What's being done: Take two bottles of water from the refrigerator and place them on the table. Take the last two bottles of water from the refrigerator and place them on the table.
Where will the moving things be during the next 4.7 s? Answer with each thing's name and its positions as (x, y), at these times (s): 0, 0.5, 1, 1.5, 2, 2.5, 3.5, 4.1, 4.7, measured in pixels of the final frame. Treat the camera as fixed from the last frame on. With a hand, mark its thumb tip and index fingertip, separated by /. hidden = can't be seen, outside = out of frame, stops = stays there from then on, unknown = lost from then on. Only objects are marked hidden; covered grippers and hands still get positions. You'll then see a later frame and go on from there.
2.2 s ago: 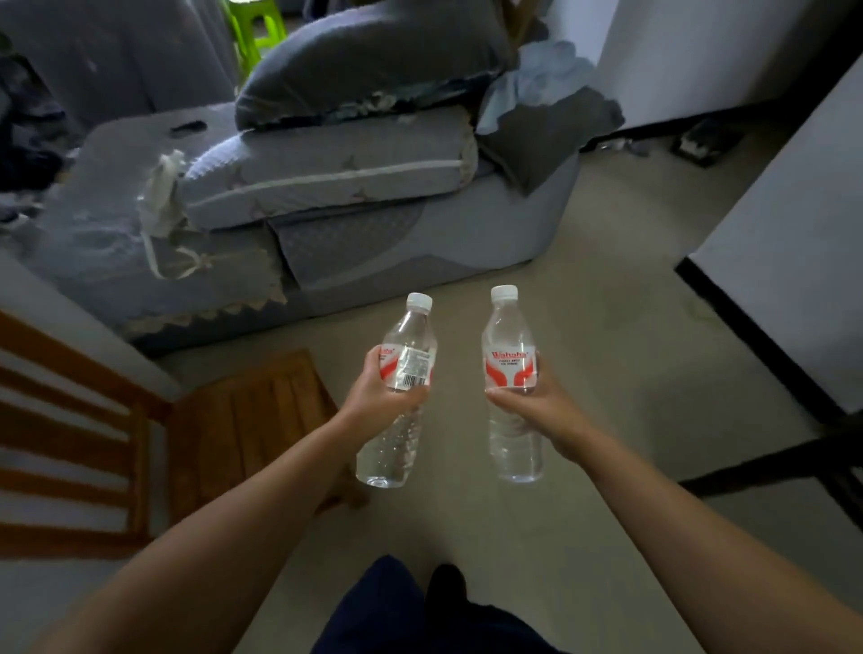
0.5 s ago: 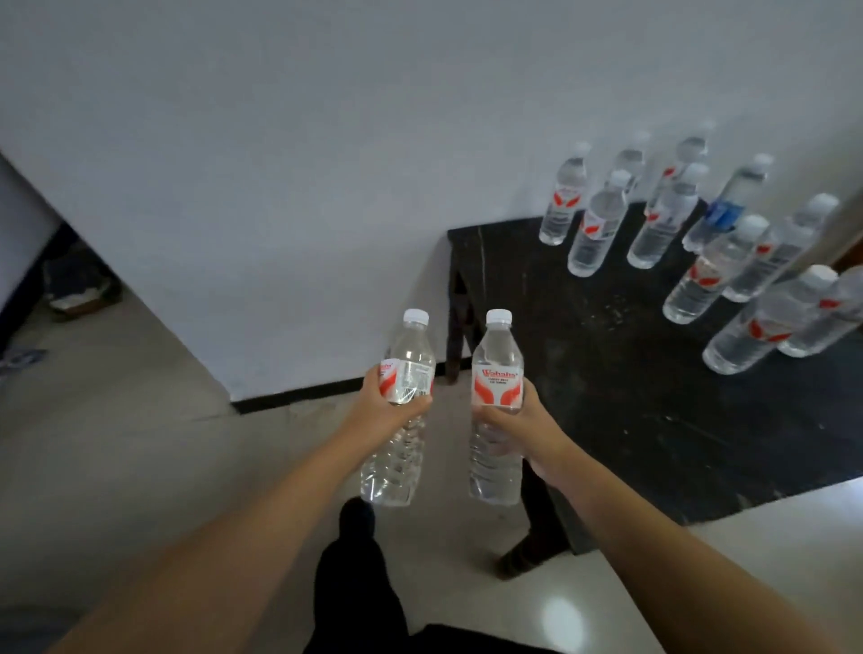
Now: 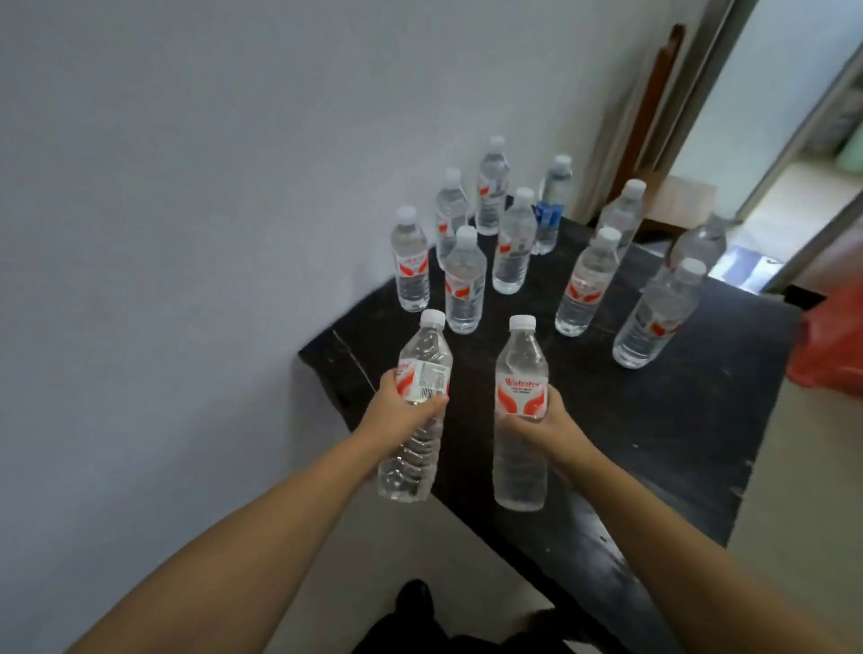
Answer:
clear water bottle with red and white label: (418, 407) (522, 328) (541, 321) (535, 327) (535, 327) hidden hidden hidden hidden
clear water bottle with red and white label: (520, 414) (613, 355) (618, 348) (616, 353) (616, 353) hidden hidden hidden hidden
left hand: (446, 395)/(409, 370) (539, 353)/(522, 319) (548, 354)/(537, 315) (498, 364)/(470, 322) (323, 351)/(325, 353) (195, 503)/(190, 498) unknown
right hand: (493, 420)/(517, 388) (584, 378)/(621, 360) (589, 375)/(630, 357) (579, 402)/(588, 392) (362, 351)/(361, 356) (264, 435)/(260, 429) outside unknown

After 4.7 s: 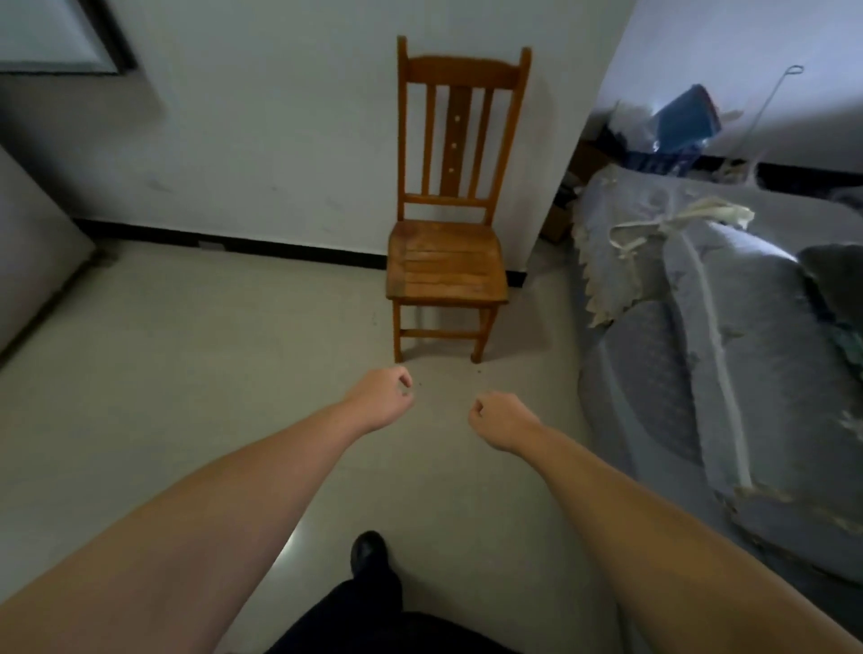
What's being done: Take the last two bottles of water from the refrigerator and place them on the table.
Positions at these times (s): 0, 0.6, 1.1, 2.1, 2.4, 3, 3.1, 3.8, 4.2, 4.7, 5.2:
left hand: (410, 392)/(409, 386) (243, 272)/(241, 271) (167, 190)/(167, 194) outside outside outside outside outside outside outside outside
right hand: (477, 411)/(480, 427) (309, 265)/(318, 279) (222, 178)/(222, 169) outside outside outside outside outside outside outside outside

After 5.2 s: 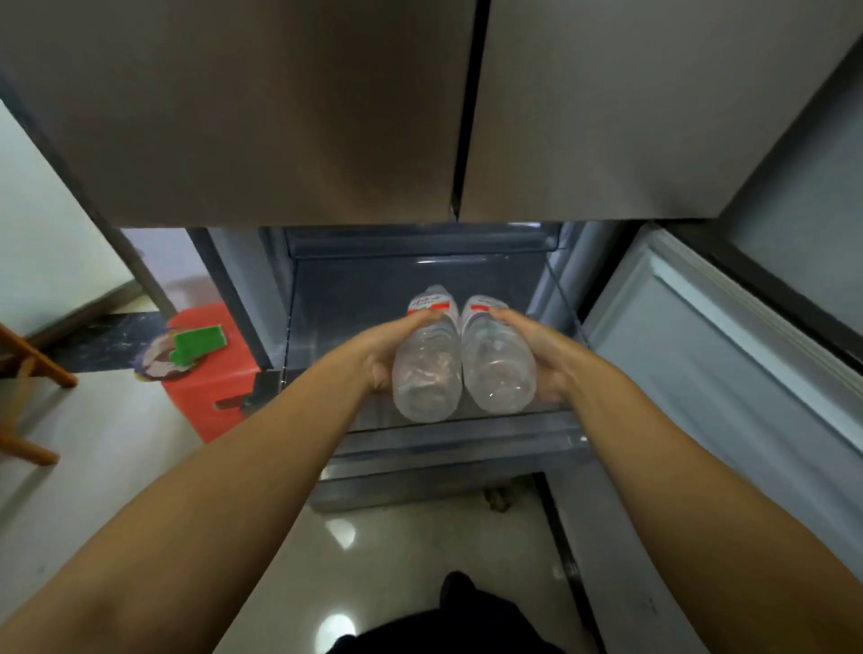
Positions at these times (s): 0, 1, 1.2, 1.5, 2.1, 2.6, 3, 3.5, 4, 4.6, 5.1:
clear water bottle with red and white label: (429, 357) outside outside outside hidden hidden hidden hidden hidden hidden hidden
clear water bottle with red and white label: (495, 356) outside outside hidden hidden hidden hidden hidden hidden hidden hidden
left hand: (449, 315)/(451, 342) outside outside outside unknown
right hand: (477, 311)/(463, 341) outside outside unknown

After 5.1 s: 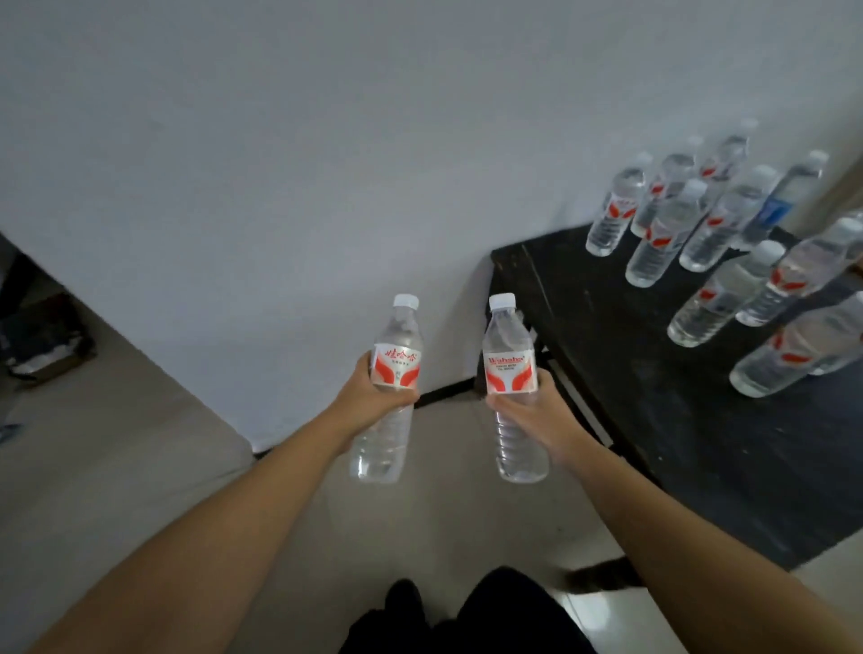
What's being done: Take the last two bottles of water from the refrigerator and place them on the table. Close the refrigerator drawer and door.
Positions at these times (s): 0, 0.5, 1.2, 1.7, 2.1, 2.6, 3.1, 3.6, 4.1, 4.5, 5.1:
clear water bottle with red and white label: (388, 391) (487, 300) (575, 251) (563, 264) (565, 263) (572, 259) (572, 259) (572, 259) hidden hidden hidden
clear water bottle with red and white label: (514, 390) (578, 306) (619, 256) (614, 254) (613, 272) (618, 268) (618, 268) hidden hidden hidden hidden
left hand: (419, 396)/(398, 361) (515, 281)/(506, 275) (587, 229)/(582, 207) (570, 242)/(572, 218) (566, 248)/(572, 216) (520, 267)/(519, 270) (426, 283)/(425, 292) (277, 359)/(275, 361) (183, 556)/(186, 564) outside outside
right hand: (484, 400)/(511, 375) (551, 313)/(588, 301) (594, 258)/(637, 265) (588, 265)/(633, 262) (585, 282)/(620, 300) (564, 285)/(559, 288) (485, 286)/(484, 286) (341, 326)/(330, 321) (204, 456)/(181, 468) outside outside

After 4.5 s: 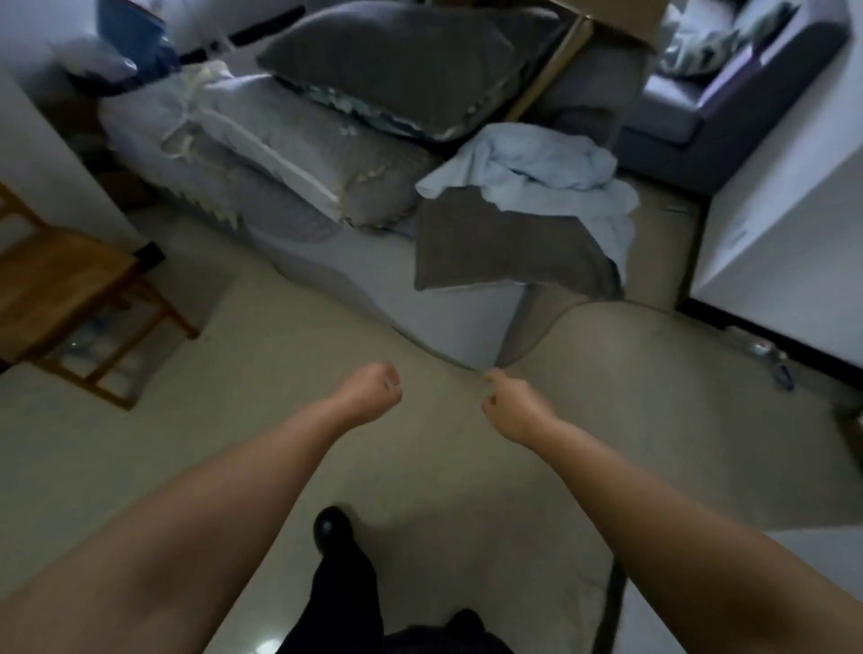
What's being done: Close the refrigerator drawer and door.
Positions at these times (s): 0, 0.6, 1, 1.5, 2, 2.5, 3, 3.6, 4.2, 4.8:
left hand: (395, 387)/(395, 386) (168, 286)/(172, 288) (50, 249)/(49, 247) outside outside outside outside unknown
right hand: (487, 395)/(486, 378) (274, 276)/(272, 269) (144, 227)/(152, 223) outside outside outside outside unknown

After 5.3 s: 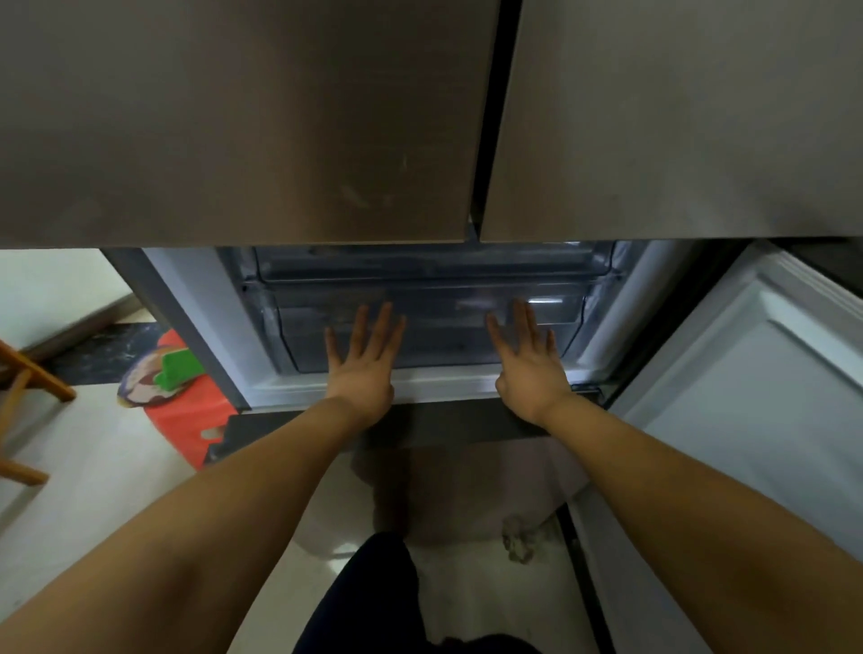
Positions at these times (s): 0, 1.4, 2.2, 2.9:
refrigerator door with white inner lining: (762, 432) outside (442, 549) (467, 367)
left hand: (380, 378)/(398, 311) outside (332, 570)/(336, 447) (301, 368)/(282, 257)
right hand: (503, 371)/(490, 308) outside (490, 491)/(468, 390) (453, 379)/(413, 289)

